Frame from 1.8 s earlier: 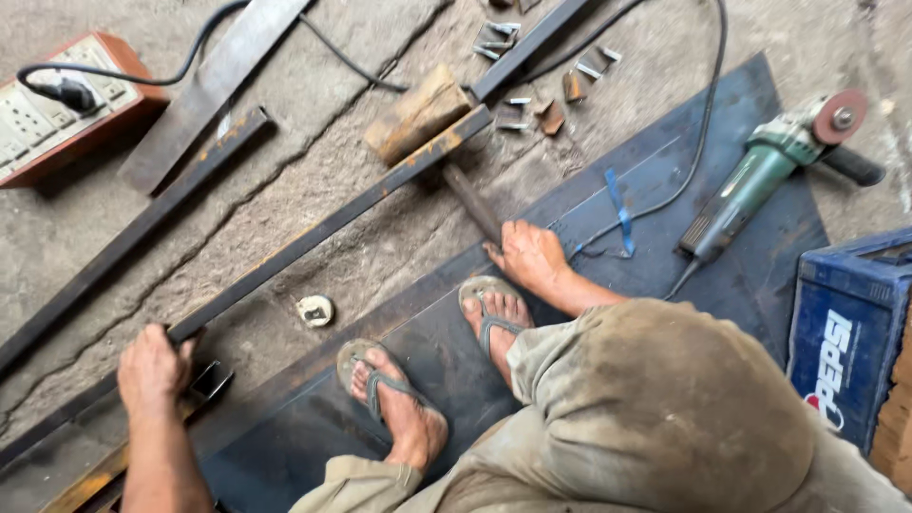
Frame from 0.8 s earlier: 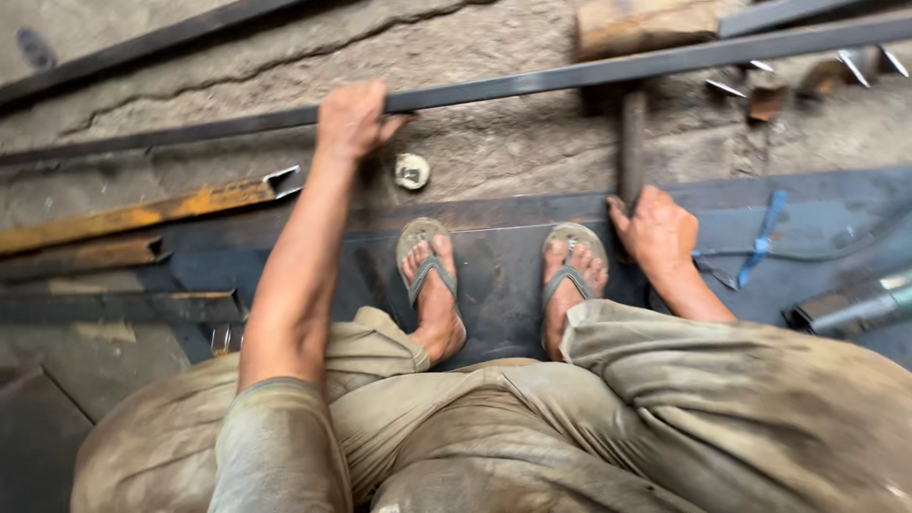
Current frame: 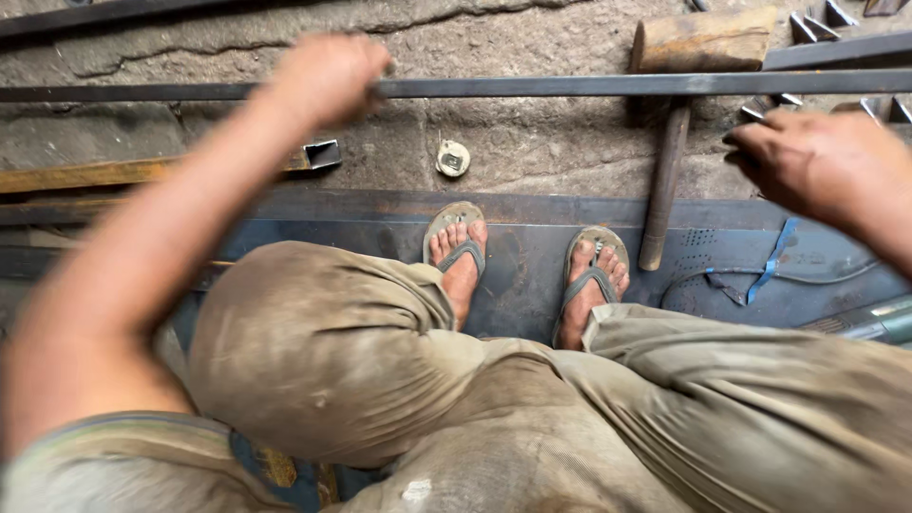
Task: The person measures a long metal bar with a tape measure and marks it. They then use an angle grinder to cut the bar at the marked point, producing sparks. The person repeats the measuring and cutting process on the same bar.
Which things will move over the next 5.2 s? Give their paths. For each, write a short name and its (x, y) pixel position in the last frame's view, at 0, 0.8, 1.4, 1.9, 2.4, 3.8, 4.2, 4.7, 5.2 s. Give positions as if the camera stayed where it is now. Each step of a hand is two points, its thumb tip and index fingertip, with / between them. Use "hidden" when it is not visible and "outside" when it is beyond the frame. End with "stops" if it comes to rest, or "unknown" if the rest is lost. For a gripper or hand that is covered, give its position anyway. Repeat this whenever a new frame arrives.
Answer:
small white tape measure: (453, 158) (461, 161) (450, 187) (364, 113) (348, 76) (375, 73) (396, 75) (409, 86) (406, 85)
small dark marker: hidden hidden hidden hidden hidden hidden hidden (756, 62) (576, 130)
left hand: (375, 103)/(372, 72) (469, 185)/(452, 129) (453, 196)/(459, 165) (386, 120)/(382, 115) (403, 84)/(396, 76) (418, 85)/(400, 76) (425, 81)/(410, 63) (426, 86)/(413, 74) (417, 85)/(407, 81)
right hand: (730, 168)/(735, 146) (479, 139)/(483, 133) (483, 187)/(490, 184) (775, 52)/(755, 58) (718, 57)/(693, 71) outside outside (766, 36)/(777, 27) (574, 111)/(572, 108)

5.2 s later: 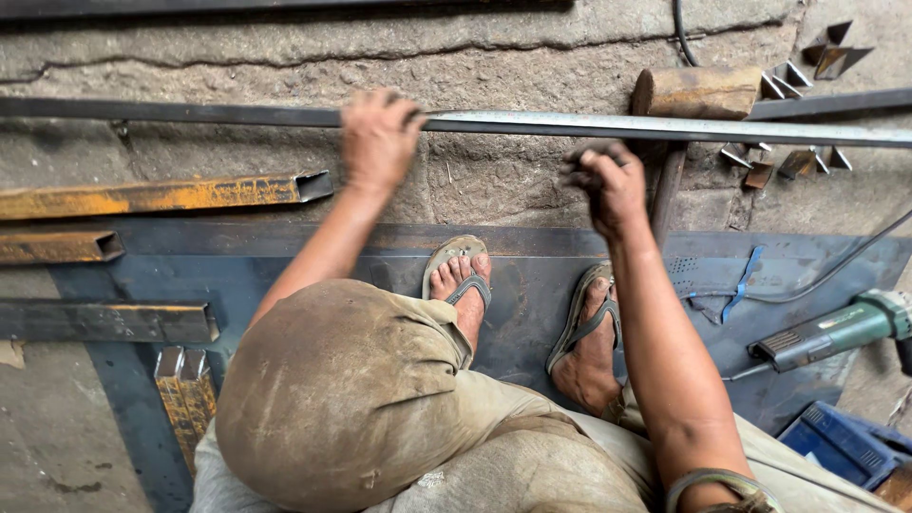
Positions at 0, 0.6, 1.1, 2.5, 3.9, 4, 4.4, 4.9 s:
small white tape measure: (405, 117) (311, 112) (417, 118) (420, 126) stops
small dark marker: (587, 171) (592, 146) hidden (521, 146) (514, 140) (513, 139) (514, 168) (520, 137)
left hand: (419, 118)/(408, 114) (333, 116)/(321, 106) (434, 125)/(422, 118) stops
right hand: (587, 153)/(581, 149) (593, 118)/(587, 137) (692, 131)/(676, 150) (511, 138)/(518, 128) (507, 132)/(515, 129) (507, 133)/(516, 132) (506, 167)/(511, 159) (508, 133)/(514, 126)

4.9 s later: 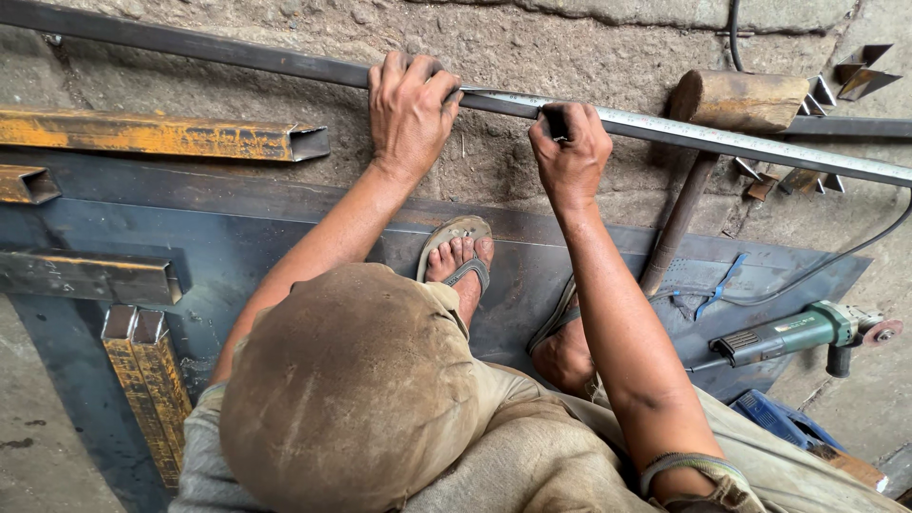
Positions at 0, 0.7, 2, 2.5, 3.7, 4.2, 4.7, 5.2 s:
long dark square metal bar: (475, 103) (475, 103) (475, 103) (475, 103) (475, 103) (475, 103) (588, 119) (653, 133)
small white tape measure: (446, 94) (445, 94) (461, 123) (436, 160) (459, 168) stops
small dark marker: (554, 124) (531, 162) (558, 178) (528, 224) (488, 172) hidden hidden hidden
left hand: (460, 96)/(449, 89) (463, 91)/(451, 82) (469, 144)/(458, 133) (441, 176)/(428, 166) (468, 189)/(450, 155) outside (410, 114)/(381, 64) (597, 142)/(586, 112)
right hand: (542, 117)/(551, 110) (529, 158)/(538, 153) (544, 191)/(557, 182) (524, 244)/(529, 226) (480, 180)/(488, 163) (710, 195)/(706, 189) (658, 240)/(679, 243) (661, 236)/(682, 242)

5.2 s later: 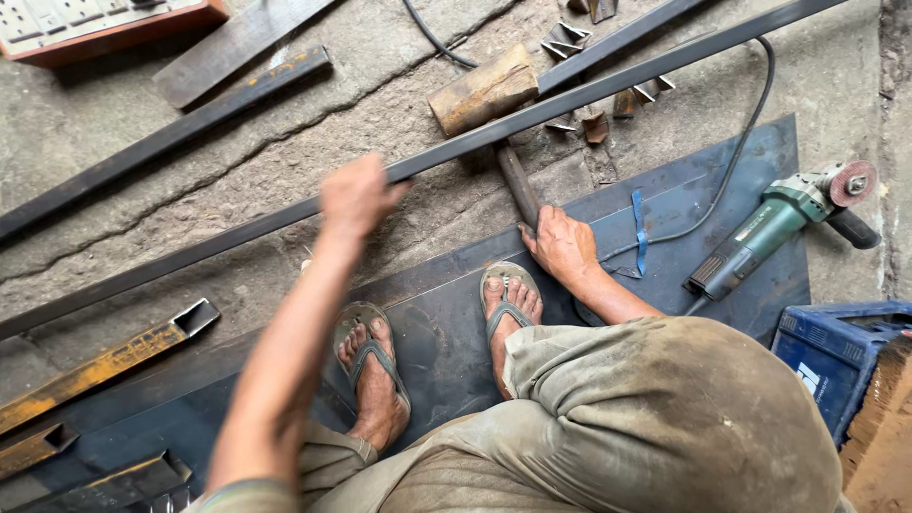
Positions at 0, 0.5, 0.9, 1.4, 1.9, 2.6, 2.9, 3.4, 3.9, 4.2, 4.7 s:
long dark square metal bar: (413, 167) (424, 162) (424, 176) (229, 256) (284, 229) (422, 166) (444, 174) (444, 174) (444, 174) (444, 174) (492, 133)
green angle grinder: (777, 225) (777, 225) (777, 225) (777, 225) (777, 225) (775, 218) (706, 193) (632, 189) (639, 180) (663, 177) (657, 165)
left hand: (406, 189)/(370, 178) (399, 186)/(356, 169) (388, 196)/(350, 180) (403, 181)/(360, 159) (393, 194)/(363, 183) (394, 198)/(349, 156) (553, 257)/(536, 196) (598, 320)/(587, 256) (592, 303)/(576, 248) (514, 209)/(502, 192) (438, 172)/(408, 158)
right hand: (520, 227)/(545, 220) (520, 228)/(545, 220) (512, 239)/(536, 229) (523, 225)/(557, 220) (755, 203)/(792, 206) (741, 221)/(748, 221) (670, 224)/(682, 208) (642, 217)/(607, 183) (624, 196)/(622, 179) (635, 201)/(655, 166) (629, 189)/(656, 151)

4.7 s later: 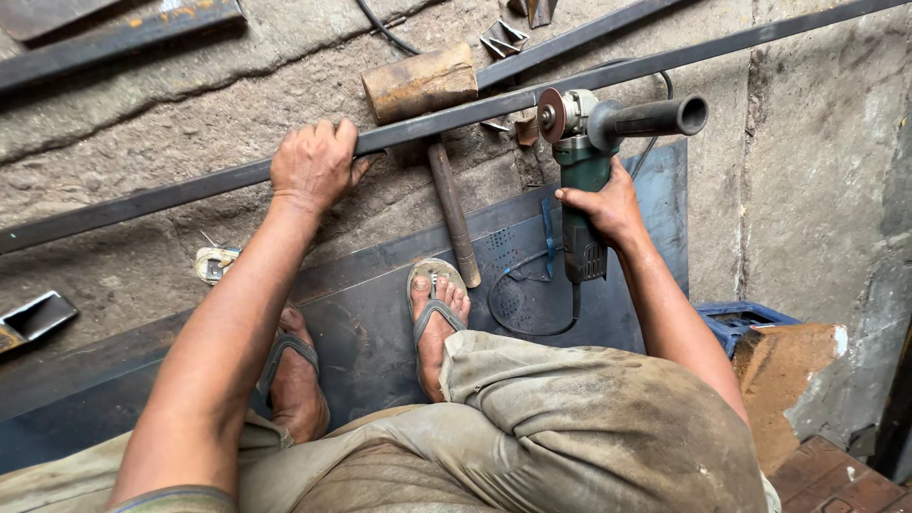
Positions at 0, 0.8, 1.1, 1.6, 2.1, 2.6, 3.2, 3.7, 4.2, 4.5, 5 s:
long dark square metal bar: (442, 121) (437, 121) (430, 123) (407, 130) (398, 132) (388, 137) (426, 122) (437, 111) (431, 112) stops
green angle grinder: (583, 174) (582, 173) (588, 165) (596, 153) (598, 147) (603, 145) (595, 167) (587, 158) (588, 153) (588, 145) (591, 143)
left hand: (373, 159)/(340, 140) (375, 161)/(340, 144) (375, 161)/(341, 142) (371, 161)/(339, 143) (375, 163)/(341, 141) (379, 158)/(341, 142) (394, 154)/(355, 134) stops
right hand: (561, 194)/(585, 160) (558, 192)/(580, 158) (560, 188)/(582, 158) (564, 181)/(587, 148) (563, 177)/(586, 143) (566, 174)/(587, 140) (570, 188)/(594, 154) (567, 179)/(590, 140) (563, 172)/(584, 139) (565, 169)/(585, 134) (566, 167)/(585, 131)

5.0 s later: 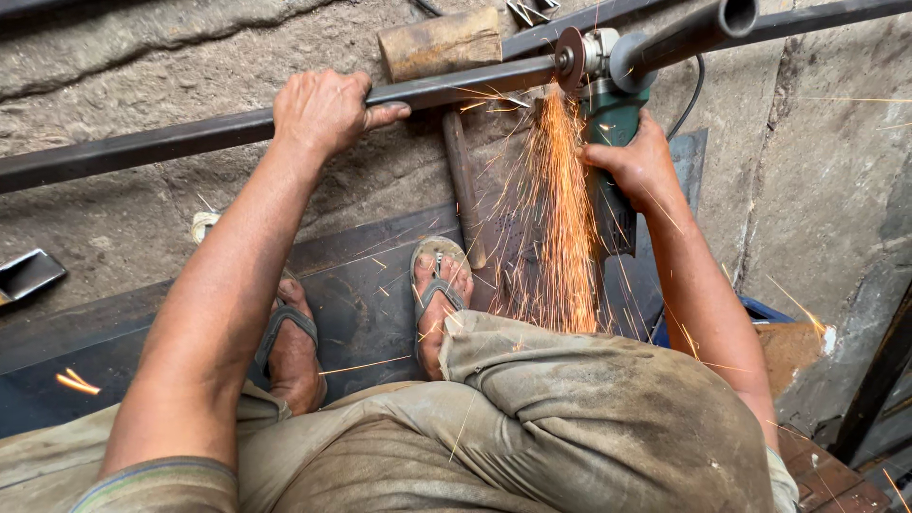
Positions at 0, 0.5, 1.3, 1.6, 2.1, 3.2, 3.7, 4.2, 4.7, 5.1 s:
long dark square metal bar: (456, 87) (448, 86) (440, 88) (448, 86) (447, 91) (456, 88) (449, 90) (453, 89) (447, 90) (437, 90)
green angle grinder: (610, 125) (607, 131) (604, 145) (597, 171) (612, 172) (609, 137) (615, 130) (612, 133) (609, 145) (606, 146)
left hand: (409, 118)/(355, 104) (408, 115)/(355, 104) (404, 116)/(358, 104) (407, 112)/(357, 104) (398, 92)/(354, 133) (420, 126)/(359, 106) stops
right hand: (586, 150)/(609, 113) (585, 157)/(611, 121) (578, 172)/(602, 140) (576, 193)/(608, 156) (589, 195)/(619, 159) (587, 161)/(612, 126) (588, 157)/(613, 122) (586, 159)/(610, 124) (583, 168)/(608, 134) (584, 173)/(609, 138)

